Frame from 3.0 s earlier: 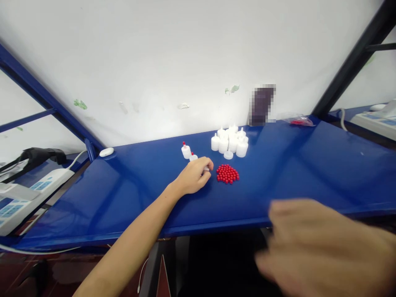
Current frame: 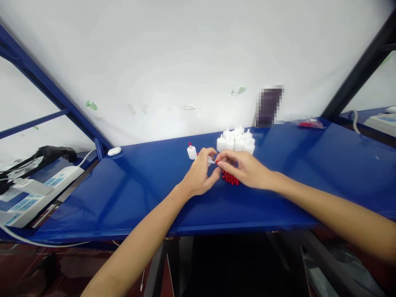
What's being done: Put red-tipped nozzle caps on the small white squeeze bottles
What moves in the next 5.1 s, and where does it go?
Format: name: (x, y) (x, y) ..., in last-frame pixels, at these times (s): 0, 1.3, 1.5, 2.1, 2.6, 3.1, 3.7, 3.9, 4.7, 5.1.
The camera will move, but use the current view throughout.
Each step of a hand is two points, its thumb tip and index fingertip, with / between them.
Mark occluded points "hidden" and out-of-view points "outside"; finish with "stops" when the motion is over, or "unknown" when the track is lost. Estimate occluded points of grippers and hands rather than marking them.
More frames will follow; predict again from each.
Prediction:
white nozzle cap: (210, 161) (215, 164) (214, 165) (196, 164) (194, 159) (193, 154) (197, 156) (195, 157) hidden hidden
white nozzle cap: (235, 155) (235, 155) (235, 155) (235, 155) (235, 155) (235, 155) (235, 155) (235, 155) (234, 152) (213, 156)
small red tip: (217, 163) (220, 157) (220, 156) (198, 157) hidden hidden hidden (198, 151) hidden hidden
left hand: (220, 168)/(217, 156) (224, 171)/(227, 147) (225, 173)/(224, 150) (205, 162)/(204, 164) (198, 152)/(195, 167) (199, 149)/(198, 146) (202, 156)/(202, 148) (200, 154)/(202, 150) (232, 149)/(232, 151) (211, 150)/(210, 152)
right hand: (218, 164)/(216, 166) (222, 154)/(219, 153) (222, 155)/(219, 159) (224, 161)/(216, 164) (231, 158)/(223, 160) (231, 165)/(222, 167) (232, 163)/(223, 165) (231, 207)/(228, 208) outside (239, 292)/(248, 278)

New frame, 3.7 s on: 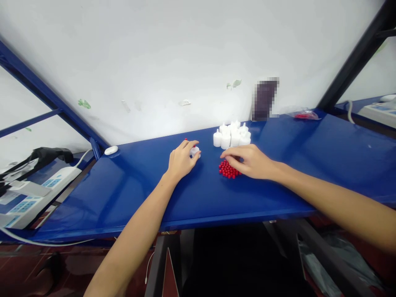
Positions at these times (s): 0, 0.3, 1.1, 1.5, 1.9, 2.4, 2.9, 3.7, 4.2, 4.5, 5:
white nozzle cap: hidden (230, 150) (231, 146) (209, 151) (204, 154) (200, 154) (204, 159) stops
small red tip: hidden hidden hidden hidden hidden hidden (214, 151) (211, 157) (215, 169) (214, 165) (213, 157)
left hand: (198, 151)/(199, 144) (197, 149)/(198, 145) (229, 143)/(228, 145) (207, 145)/(206, 147) (212, 153)/(211, 153) (207, 150)/(207, 153) (214, 158)/(208, 160) (215, 164)/(206, 165) (209, 157)/(209, 160) (217, 163)/(211, 159) (216, 166)/(210, 161)
right hand: (228, 157)/(220, 159) (227, 199)/(224, 200) (254, 290)/(244, 293) (236, 278)/(245, 265) (222, 172)/(228, 173) (223, 173)/(226, 176) (215, 152)/(215, 154) (214, 159)/(209, 159) (216, 161)/(214, 162) (215, 169)/(217, 170) (215, 159)/(214, 159)

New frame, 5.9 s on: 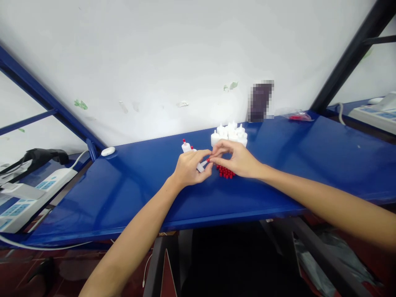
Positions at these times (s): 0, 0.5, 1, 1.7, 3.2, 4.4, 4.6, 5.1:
white nozzle cap: (202, 166) (189, 160) (183, 153) (186, 150) hidden hidden hidden hidden
white nozzle cap: hidden hidden hidden (242, 135) (202, 154) (205, 157) stops
small red tip: (209, 160) (195, 154) (189, 151) hidden hidden hidden hidden hidden
left hand: (211, 164)/(212, 156) (195, 157)/(198, 161) (187, 154)/(189, 159) (196, 147)/(192, 137) (209, 156)/(207, 156) (212, 156)/(209, 158) (211, 157)/(208, 160) (205, 154)/(206, 163)
right hand: (210, 161)/(213, 157) (215, 152)/(218, 154) (215, 154)/(218, 156) (238, 130)/(238, 133) (215, 160)/(216, 160) (214, 151)/(212, 150) (214, 152)/(212, 152) (211, 159)/(208, 159)

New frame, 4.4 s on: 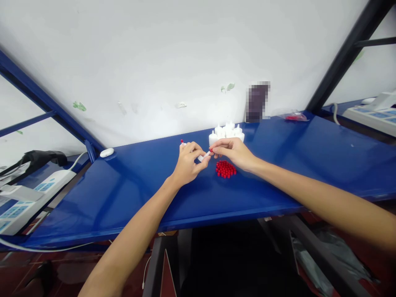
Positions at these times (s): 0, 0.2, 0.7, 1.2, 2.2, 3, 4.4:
white nozzle cap: (203, 158) (202, 158) (204, 160) (202, 163) (200, 165) (193, 158) (193, 161)
small red tip: (212, 151) (211, 152) (209, 158) (207, 161) (205, 159) hidden hidden
left hand: (210, 156)/(207, 158) (209, 157)/(206, 160) (202, 154)/(204, 163) (200, 154)/(201, 168) (205, 152)/(207, 156) (191, 143)/(196, 164) (201, 163)/(199, 161)
right hand: (212, 151)/(210, 151) (212, 152)/(209, 152) (209, 159)/(206, 159) (208, 163)/(207, 164) (208, 163)/(205, 164) (216, 154)/(218, 157) (232, 135)/(230, 133)

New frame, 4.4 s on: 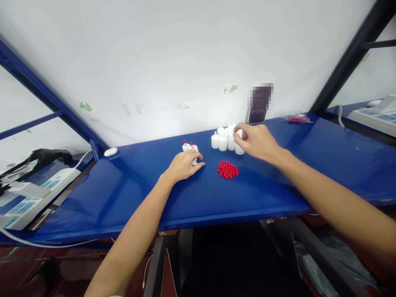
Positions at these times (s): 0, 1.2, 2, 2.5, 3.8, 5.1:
white nozzle cap: hidden (240, 138) (204, 156) (201, 155) (198, 159) (179, 149)
left hand: (203, 163)/(201, 162) (205, 158)/(208, 154) (208, 160)/(209, 154) (206, 157)/(207, 152) (204, 154)/(209, 152) (186, 143)/(191, 141)
right hand: (235, 136)/(232, 134) (237, 138)/(239, 142) (218, 163)/(217, 165) (214, 165)/(215, 168) (207, 166)/(202, 168) (232, 137)/(233, 142)

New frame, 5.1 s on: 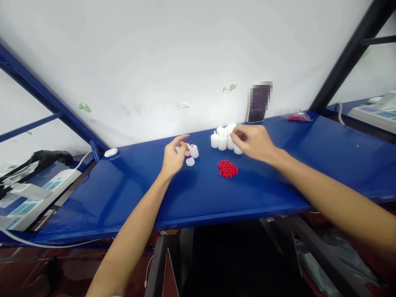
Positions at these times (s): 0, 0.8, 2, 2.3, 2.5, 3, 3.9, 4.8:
white nozzle cap: (238, 149) (238, 149) (238, 149) (238, 149) (238, 149) (238, 149) (238, 149) (213, 164)
left hand: (185, 143)/(190, 141) (182, 141)/(187, 148) (178, 142)/(183, 154) (178, 144)/(183, 144) (176, 148)/(183, 151) (179, 149)/(183, 155) (194, 157)/(194, 152) (218, 169)/(214, 163)
right hand: (231, 136)/(233, 141) (236, 141)/(241, 143) (237, 143)/(243, 145) (236, 139)/(240, 141) (235, 138)/(237, 140) (235, 137)/(237, 140) (239, 143)/(242, 145) (214, 158)/(217, 161)

